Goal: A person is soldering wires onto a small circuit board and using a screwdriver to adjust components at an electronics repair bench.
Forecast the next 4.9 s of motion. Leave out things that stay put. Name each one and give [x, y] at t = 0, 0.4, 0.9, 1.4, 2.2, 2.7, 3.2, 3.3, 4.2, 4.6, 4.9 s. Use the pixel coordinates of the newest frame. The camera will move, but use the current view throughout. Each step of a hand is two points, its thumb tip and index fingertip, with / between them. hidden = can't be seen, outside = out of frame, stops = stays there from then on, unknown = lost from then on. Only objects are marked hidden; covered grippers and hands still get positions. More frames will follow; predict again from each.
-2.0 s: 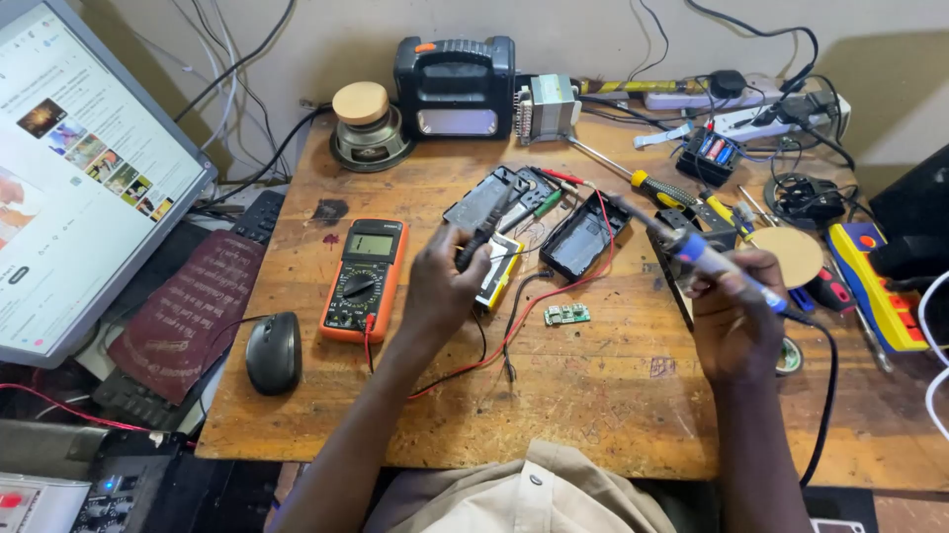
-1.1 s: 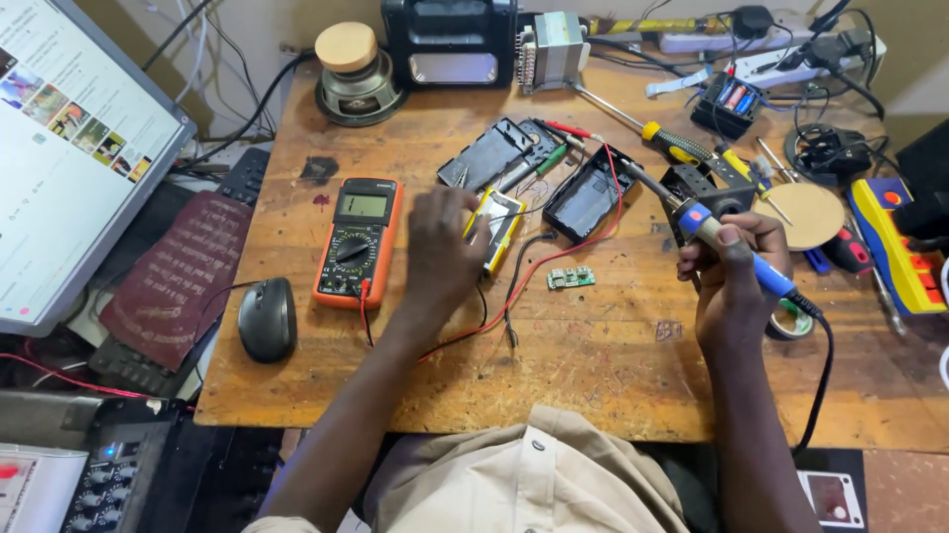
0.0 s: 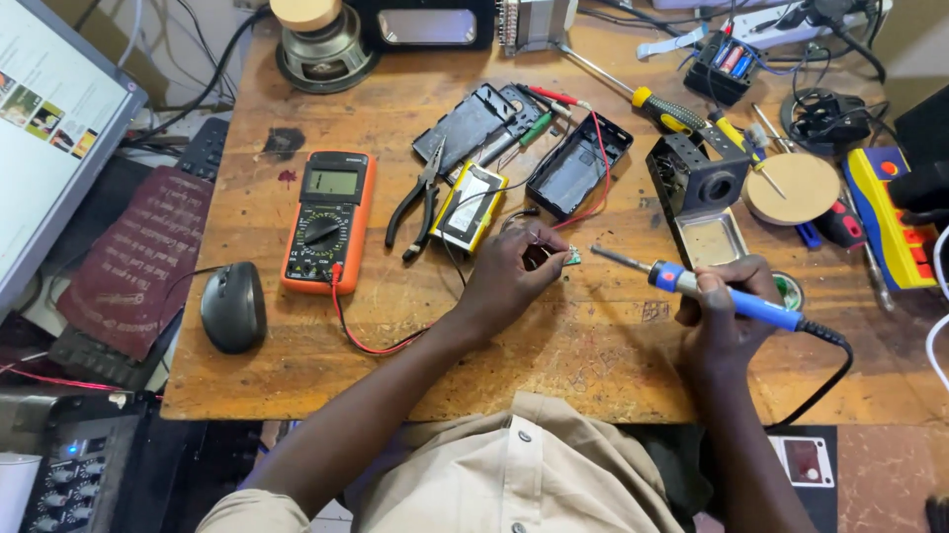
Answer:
blue soldering iron: [709, 290] [692, 289] [687, 286] [686, 287] [686, 287] [690, 286] [686, 286] [686, 287] [684, 288] [683, 294] [679, 296]
thin silver solder wire: [520, 227] [528, 238] stops
right hand: [708, 276]/[708, 285] [687, 271]/[691, 280] [682, 271]/[687, 279] [682, 271]/[685, 279] [682, 268]/[685, 279] [689, 270]/[692, 280] [683, 269]/[686, 279] [684, 269]/[687, 279] [684, 270]/[682, 282] [680, 284]/[689, 280] [672, 288]/[681, 283]

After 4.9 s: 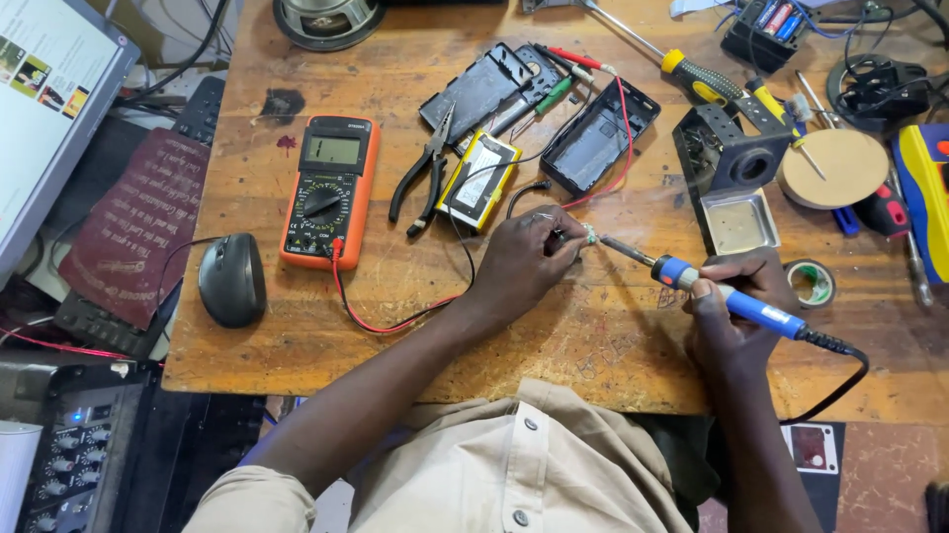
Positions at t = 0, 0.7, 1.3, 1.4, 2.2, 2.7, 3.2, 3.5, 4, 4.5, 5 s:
blue soldering iron: [709, 289] [705, 293] [699, 301] [699, 301] [695, 305] stops
right hand: [702, 279]/[711, 274] [696, 285]/[706, 281] [690, 299]/[705, 296] [688, 300]/[702, 300] [688, 307]/[699, 304] [687, 308]/[697, 308] [686, 314]/[697, 306] stops

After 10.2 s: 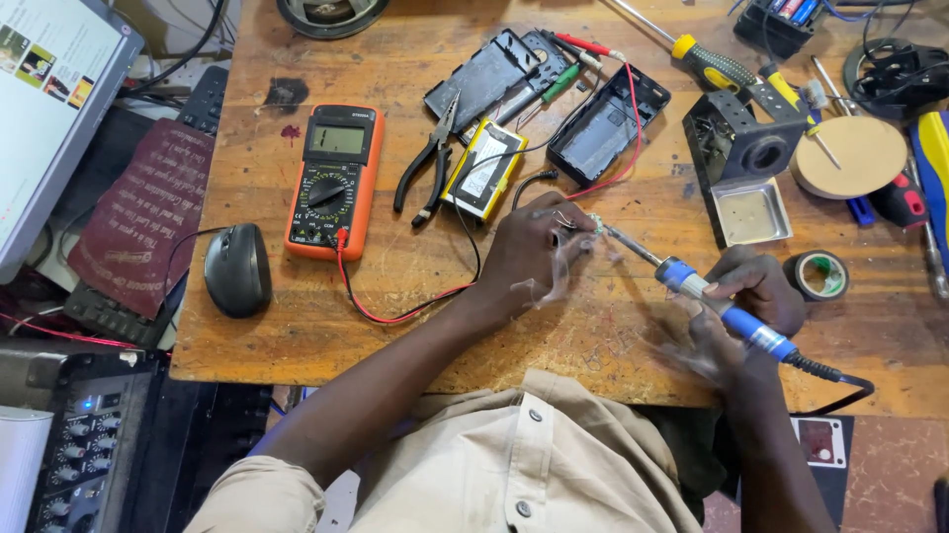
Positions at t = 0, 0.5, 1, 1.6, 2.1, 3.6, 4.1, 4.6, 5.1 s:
blue soldering iron: [706, 293] [701, 293] [701, 293] [702, 292] [737, 276] [749, 283] stops
small green circuit board: [596, 225] [596, 224] [595, 226] [595, 225] [582, 225] [608, 189] stops
thin silver solder wire: [564, 221] [565, 223] [565, 222] [564, 221] [535, 206] [587, 263] stops
left hand: [596, 244]/[593, 233] [592, 232]/[591, 228] [591, 236]/[593, 231] [593, 231]/[588, 232] [553, 212]/[561, 200] [613, 184]/[598, 189] [614, 187]/[600, 194] stops
right hand: [692, 304]/[712, 291] [693, 297]/[704, 291] [696, 297]/[706, 294] [696, 296]/[709, 295] [730, 282]/[745, 262] [754, 288]/[761, 257] [750, 290]/[757, 264] [745, 290]/[758, 263] [753, 289]/[765, 264]

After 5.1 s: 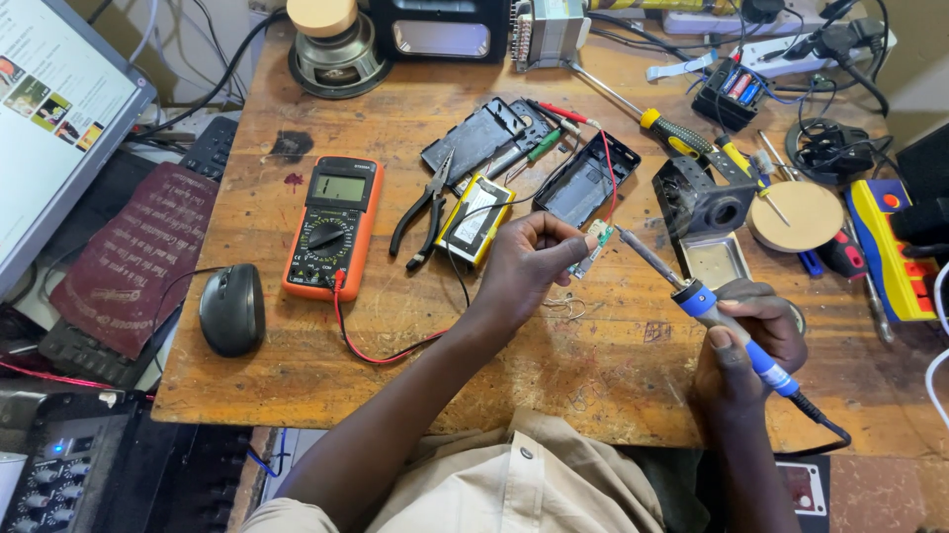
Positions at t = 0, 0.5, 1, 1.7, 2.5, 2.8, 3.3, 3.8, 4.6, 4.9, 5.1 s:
blue soldering iron: [719, 323] [717, 323] [724, 324] [725, 325] [730, 325] [723, 327] [733, 321] [803, 288] [783, 303] [760, 291] [776, 297]
small green circuit board: [592, 246] [593, 248] [593, 247] [592, 253] [590, 253] [590, 257] [590, 260] [597, 265] [593, 265] [587, 270] [587, 270]
left hand: [595, 240]/[581, 245] [596, 241]/[584, 246] [594, 243]/[583, 247] [596, 250]/[586, 256] [592, 253]/[585, 253] [595, 251]/[586, 256] [594, 256]/[585, 262] [592, 259]/[589, 256] [580, 272]/[582, 259] [572, 245]/[588, 242] [538, 244]/[565, 232]
right hand: [720, 330]/[729, 307] [720, 331]/[725, 308] [728, 330]/[735, 310] [725, 330]/[727, 312] [734, 330]/[736, 312] [724, 331]/[724, 316] [738, 323]/[742, 308] [801, 292]/[821, 283] [777, 296]/[798, 295] [761, 287]/[772, 281] [780, 302]/[790, 293]

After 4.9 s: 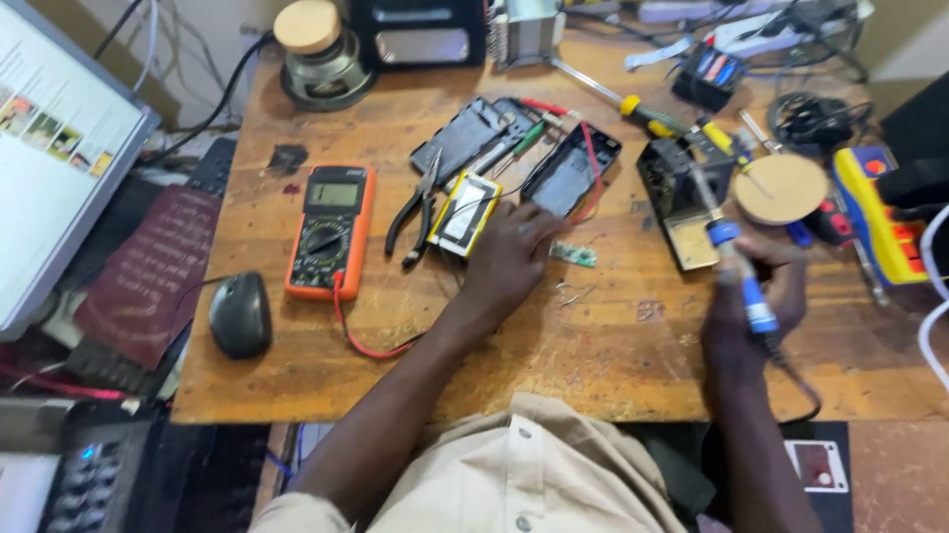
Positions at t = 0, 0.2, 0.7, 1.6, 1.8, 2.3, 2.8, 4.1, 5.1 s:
blue soldering iron: [734, 259] [747, 262] [735, 257] [728, 244] [695, 242] [655, 240] [661, 244] [672, 272] [687, 320]
small green circuit board: [574, 255] [574, 255] [574, 255] [574, 255] [574, 255] [590, 259] [600, 264] [578, 250] [578, 250]
thin silver solder wire: [572, 293] [572, 293] [572, 293] [572, 293] [572, 293] [572, 293] [572, 293] hidden [546, 254]
left hand: [552, 230]/[568, 225] [519, 231]/[543, 217] [459, 271]/[497, 272] [589, 339]/[587, 343] [591, 319]/[590, 307] [582, 261]/[583, 252] [597, 265]/[594, 259] [572, 267]/[563, 261] [570, 274]/[561, 278]
right hand: [734, 255]/[745, 248] [749, 266]/[761, 257] [734, 258]/[750, 250] [726, 254]/[747, 235] [675, 252]/[697, 227] [599, 273]/[651, 239] [608, 264]/[657, 241] [653, 275]/[671, 269] [685, 316]/[693, 315]

